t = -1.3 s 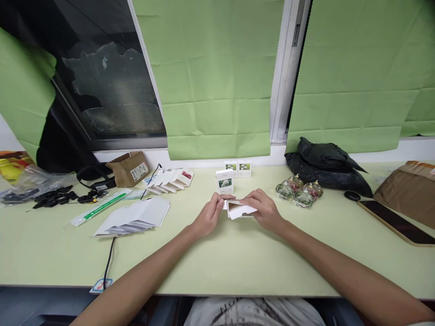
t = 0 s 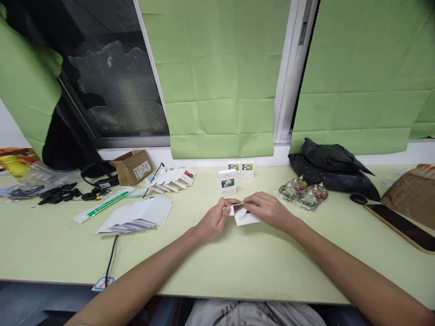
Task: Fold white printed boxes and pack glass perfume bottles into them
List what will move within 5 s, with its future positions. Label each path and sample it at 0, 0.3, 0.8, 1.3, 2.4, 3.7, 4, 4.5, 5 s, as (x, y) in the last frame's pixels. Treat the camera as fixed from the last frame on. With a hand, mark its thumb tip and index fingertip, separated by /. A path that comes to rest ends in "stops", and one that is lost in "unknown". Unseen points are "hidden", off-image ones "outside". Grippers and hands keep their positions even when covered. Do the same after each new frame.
left hand: (229, 209)/(234, 207) (236, 218)/(239, 201) (232, 214)/(238, 201) (231, 211)/(235, 200) stops
right hand: (251, 208)/(246, 210) (250, 207)/(245, 209) (247, 212)/(243, 211) (247, 209)/(241, 204) (247, 208)/(243, 207) (246, 207)/(243, 206) (246, 208)/(242, 209) (244, 216)/(243, 205) (242, 215)/(243, 210)

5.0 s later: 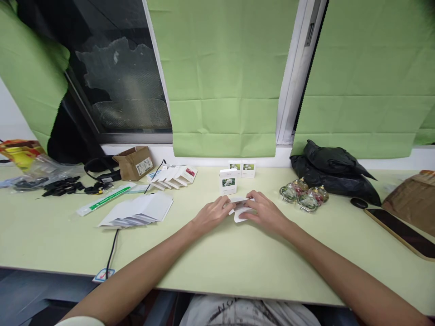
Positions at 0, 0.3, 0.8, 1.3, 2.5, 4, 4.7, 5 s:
white printed box: (241, 210) (242, 210) (241, 210) (240, 211) (241, 206) (239, 204) (257, 187) (256, 186)
left hand: (228, 210)/(234, 207) (230, 210)/(233, 205) (229, 209)/(230, 208) (227, 208)/(231, 206) (230, 209)/(232, 194) (235, 209)/(233, 201) (227, 199)/(226, 194) (227, 198)/(225, 194)
right hand: (242, 215)/(243, 210) (243, 216)/(246, 212) (243, 218)/(244, 209) (244, 215)/(244, 212) (251, 206)/(246, 199) (245, 208)/(244, 201) (260, 190)/(262, 188) (261, 190)/(261, 187)

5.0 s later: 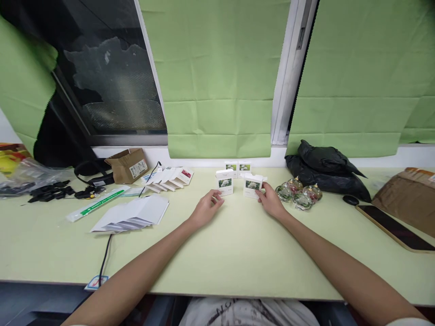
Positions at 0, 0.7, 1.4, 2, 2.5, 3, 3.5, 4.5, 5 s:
green glass perfume bottle: (285, 193) (285, 193) (282, 192) (281, 192) (280, 192) (272, 186) (245, 212) (236, 206) (236, 206)
left hand: (223, 199)/(222, 195) (217, 194)/(209, 184) (217, 196)/(210, 185) (218, 196)/(211, 184) (218, 196)/(212, 184) (219, 196)/(213, 184) (238, 216)/(236, 200) (233, 211)/(230, 208) (233, 210)/(230, 208)
right hand: (257, 190)/(258, 187) (257, 193)/(257, 184) (274, 181)/(271, 176) (284, 182)/(286, 184) (283, 183)/(285, 183) (273, 177)/(275, 181) (245, 200)/(246, 204) (280, 192)/(280, 192) (284, 197)/(280, 193)

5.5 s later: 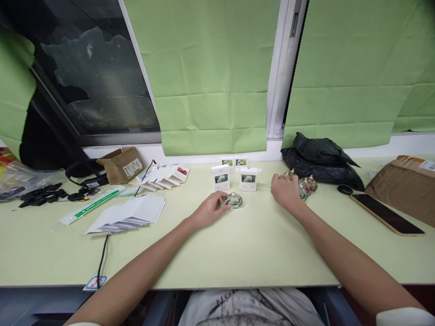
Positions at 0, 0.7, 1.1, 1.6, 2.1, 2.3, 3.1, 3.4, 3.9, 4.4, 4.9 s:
right hand: (279, 186)/(278, 183) (247, 185)/(244, 186) (247, 185)/(246, 190) (246, 188)/(242, 188) (248, 184)/(248, 194) (248, 184)/(249, 196) (246, 185)/(254, 201) (246, 186)/(252, 201) (246, 187)/(244, 196) stops

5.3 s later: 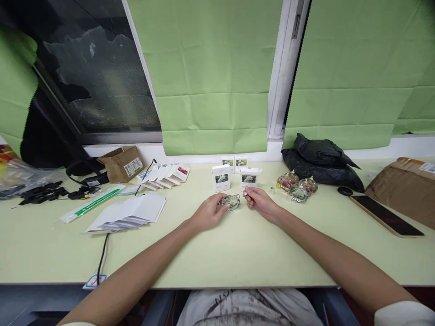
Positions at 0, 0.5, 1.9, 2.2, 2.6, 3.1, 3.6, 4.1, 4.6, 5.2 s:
small silver spray pump: (245, 193) (242, 191) (239, 193) (235, 197) stops
right hand: (246, 187)/(245, 196) (244, 191)/(243, 189) (241, 193)/(241, 192) (239, 198)/(235, 195) (237, 202)/(233, 197) (236, 201)/(236, 200) (237, 199)/(239, 203) (234, 197)/(235, 196) stops

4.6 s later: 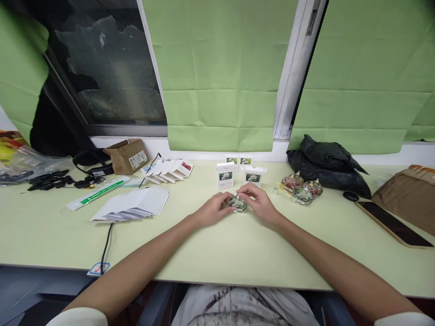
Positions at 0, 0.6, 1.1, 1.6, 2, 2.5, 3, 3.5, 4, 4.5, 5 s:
green glass perfume bottle: (238, 205) (237, 204) (237, 204) (234, 198) (233, 195) (233, 196) (233, 197) (233, 198) (237, 202) stops
small silver spray pump: (238, 196) (238, 196) (238, 195) (234, 189) (233, 187) (233, 188) (233, 189) (234, 189) (238, 194) stops
small shiny bottle cap: (276, 189) (276, 189) (276, 189) (276, 189) (276, 189) hidden hidden hidden (242, 188) (237, 192) (237, 192)
left hand: (235, 209)/(235, 201) (235, 208)/(235, 202) (235, 208)/(235, 202) (232, 203)/(230, 198) (230, 201)/(229, 195) (231, 202)/(229, 196) (231, 202)/(230, 197) (231, 203)/(230, 198) (234, 207)/(235, 200) stops
right hand: (242, 194)/(238, 195) (241, 195)/(238, 197) (241, 198)/(236, 193) (242, 199)/(239, 190) (243, 200)/(238, 190) (262, 185)/(263, 187) (274, 189)/(278, 188) (245, 200)/(244, 199) (246, 192)/(242, 187) (243, 196)/(236, 191) (242, 195)/(236, 192)

